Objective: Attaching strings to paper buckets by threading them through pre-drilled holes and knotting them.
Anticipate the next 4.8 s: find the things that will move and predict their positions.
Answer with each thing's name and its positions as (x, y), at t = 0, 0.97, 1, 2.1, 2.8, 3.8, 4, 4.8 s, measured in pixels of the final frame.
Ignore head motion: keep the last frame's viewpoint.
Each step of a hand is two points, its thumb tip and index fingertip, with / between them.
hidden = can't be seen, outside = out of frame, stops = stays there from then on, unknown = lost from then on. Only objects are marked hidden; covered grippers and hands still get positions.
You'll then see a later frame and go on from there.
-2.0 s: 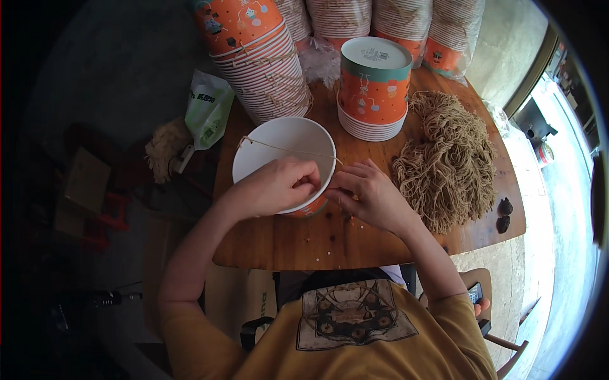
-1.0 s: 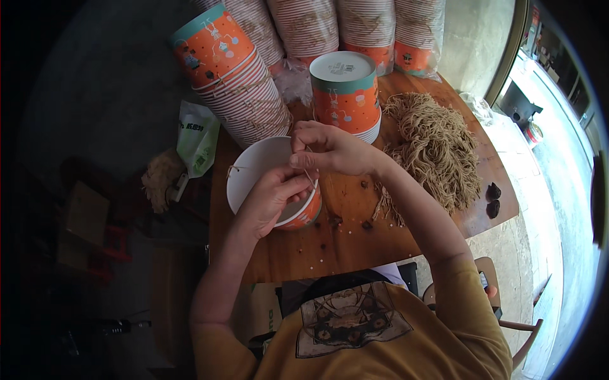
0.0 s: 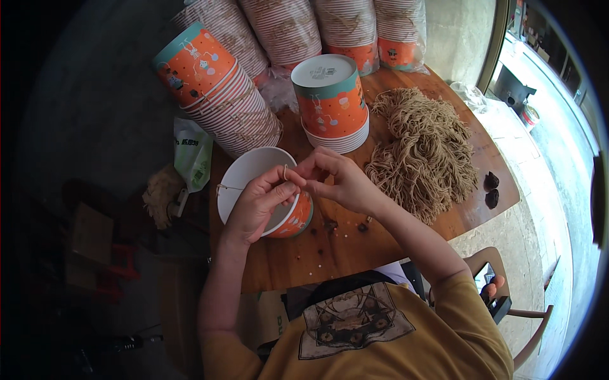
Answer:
piece of tan twine: (285, 174) (293, 177) (293, 178) (300, 178) (293, 171) (302, 178) (302, 178) (297, 179)
left hand: (289, 183)/(299, 181) (296, 181)/(305, 178) (297, 181)/(305, 179) (293, 181)/(299, 176) (304, 177)/(305, 176) (303, 178)/(309, 176) (305, 183)/(310, 181) (306, 191)/(299, 166)
right hand: (307, 185)/(300, 172) (322, 167)/(320, 174) (321, 165)/(318, 172) (312, 155)/(308, 162) (281, 151)/(280, 154) (310, 197)/(316, 190) (309, 203)/(315, 196) (321, 182)/(316, 176)

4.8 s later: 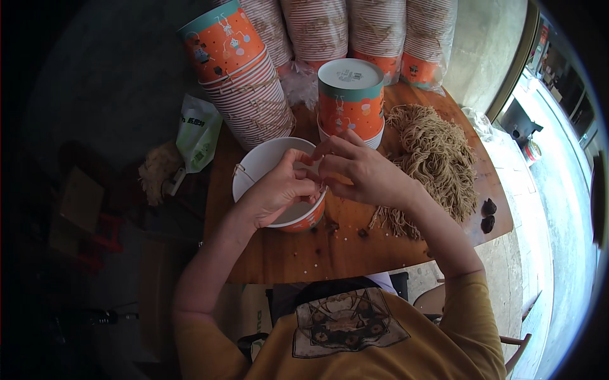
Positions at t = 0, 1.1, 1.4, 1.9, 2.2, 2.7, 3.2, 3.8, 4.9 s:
piece of tan twine: (309, 175) (258, 173) (256, 174) (257, 173) (259, 172) (257, 167) (237, 183) (256, 186) (253, 184)
left hand: (317, 188)/(312, 163) (314, 193)/(312, 172) (308, 185)/(311, 172) (313, 189)/(316, 180) (316, 193)/(316, 188) (319, 192)/(326, 190) (325, 197)/(330, 192) (304, 180)/(308, 173) (310, 183)/(309, 177)
right hand: (333, 181)/(330, 175) (326, 191)/(330, 182) (323, 189)/(326, 184) (324, 189)/(325, 187) (324, 189)/(326, 185) (329, 190)/(330, 184) (332, 189)/(334, 183) (333, 189)/(330, 174) (335, 181)/(331, 175)

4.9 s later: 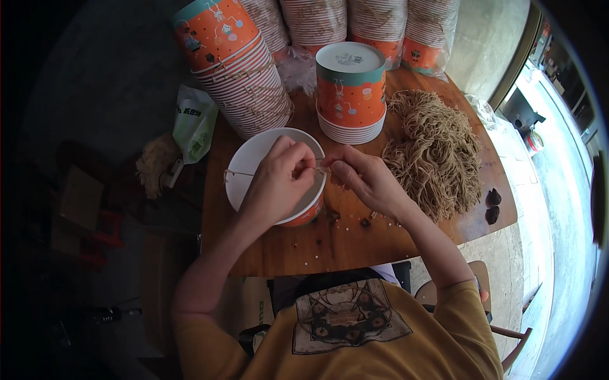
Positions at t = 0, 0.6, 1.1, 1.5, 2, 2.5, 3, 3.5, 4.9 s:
piece of tan twine: (249, 175) (251, 173) (254, 176) (258, 175) (257, 176) (265, 177) (266, 177) (265, 179) (263, 172)
left hand: (309, 171)/(308, 166) (320, 172)/(321, 170) (328, 176)/(328, 175) (323, 175)/(319, 172) (320, 171)/(317, 167) (319, 179)/(322, 167) (328, 176)/(329, 172) (326, 172)/(322, 167) (329, 164)/(321, 146)
right hand: (336, 169)/(331, 164) (333, 168)/(332, 169) (334, 169)/(334, 167) (336, 170)/(340, 168) (335, 169)/(338, 168) (335, 170)/(337, 170) (334, 172)/(337, 170) (338, 174)/(342, 170) (344, 177)/(341, 165)

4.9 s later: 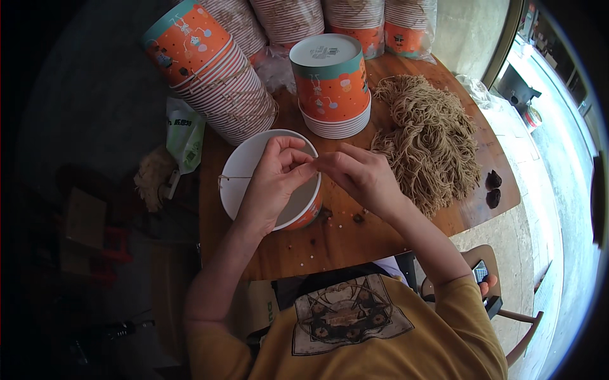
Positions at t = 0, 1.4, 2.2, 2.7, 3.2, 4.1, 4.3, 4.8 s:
piece of tan twine: (246, 178) (252, 175) (262, 180) stops
left hand: (312, 163)/(303, 145) (314, 164)/(305, 149) (321, 179)/(316, 149) (305, 177)/(308, 171) (306, 178)/(310, 175) (314, 181)/(315, 179) stops
right hand: (329, 174)/(324, 162) (332, 164)/(329, 170) (332, 164)/(329, 168) (332, 170)/(329, 175) (338, 173)/(336, 176) (343, 167)/(333, 164) (333, 177)/(329, 170) (344, 165)/(343, 169)

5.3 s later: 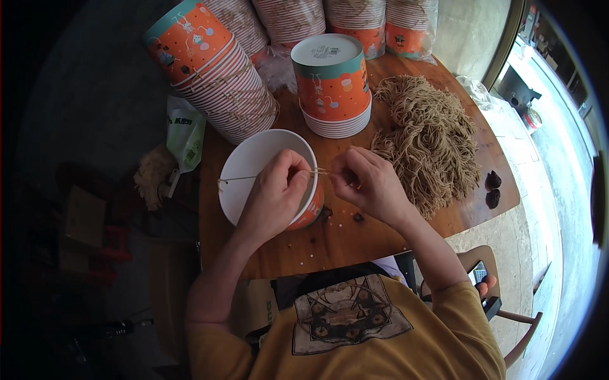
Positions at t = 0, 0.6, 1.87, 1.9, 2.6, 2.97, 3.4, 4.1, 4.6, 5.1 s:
orange paper bucket with teal base: (271, 180) (278, 181) (242, 210) (239, 207) (180, 122) outside (171, 20) (187, 41) stops
orange paper bucket with teal base: (331, 79) (331, 79) (331, 79) (331, 79) (331, 79) (331, 79) (331, 79) (331, 79) (323, 61) (285, 21)
piece of tan twine: (252, 177) (261, 179) (238, 172) (233, 162) hidden hidden hidden hidden hidden hidden
left hand: (306, 173)/(303, 171) (323, 184)/(317, 170) (267, 207)/(259, 210) (257, 201)/(249, 201) (122, 98)/(137, 78) (140, 20)/outside (143, 37)/(146, 23) (178, 126)/(176, 114) (304, 122)/(299, 105) (228, 64)/(247, 40)
right hand: (336, 179)/(343, 172) (332, 165)/(324, 154) (236, 147)/(221, 158) (237, 131)/(222, 140) (242, 136)/(251, 44) unknown

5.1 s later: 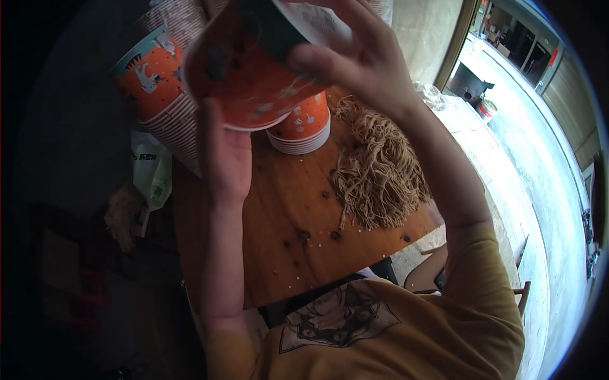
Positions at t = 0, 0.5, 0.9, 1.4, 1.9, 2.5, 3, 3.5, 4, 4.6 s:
orange paper bucket with teal base: (262, 62) (244, 196) (248, 192) (246, 195) (246, 195) (246, 195) (246, 195) (246, 195) (246, 193) (239, 191)
piece of tan twine: hidden hidden (359, 202) (383, 249) (324, 237) (314, 235) (297, 221) (296, 212) (288, 210) (270, 209)
left hand: (203, 105)/(217, 76) (262, 217)/(251, 220) (282, 232)/(283, 212) (270, 289)/(284, 273) (283, 249)/(292, 249) (258, 224)/(260, 210) (290, 224)/(285, 223) (280, 215)/(273, 205) (249, 201)/(253, 193) (235, 200)/(242, 189)
right hand: (310, 56)/outside (384, 184)/(385, 178) (348, 231)/(349, 225) (291, 281)/(276, 281) (317, 209)/(297, 212) (309, 207)/(308, 213) (299, 232)/(299, 225) (303, 211)/(305, 213) (291, 202)/(295, 203) (277, 206)/(281, 207)

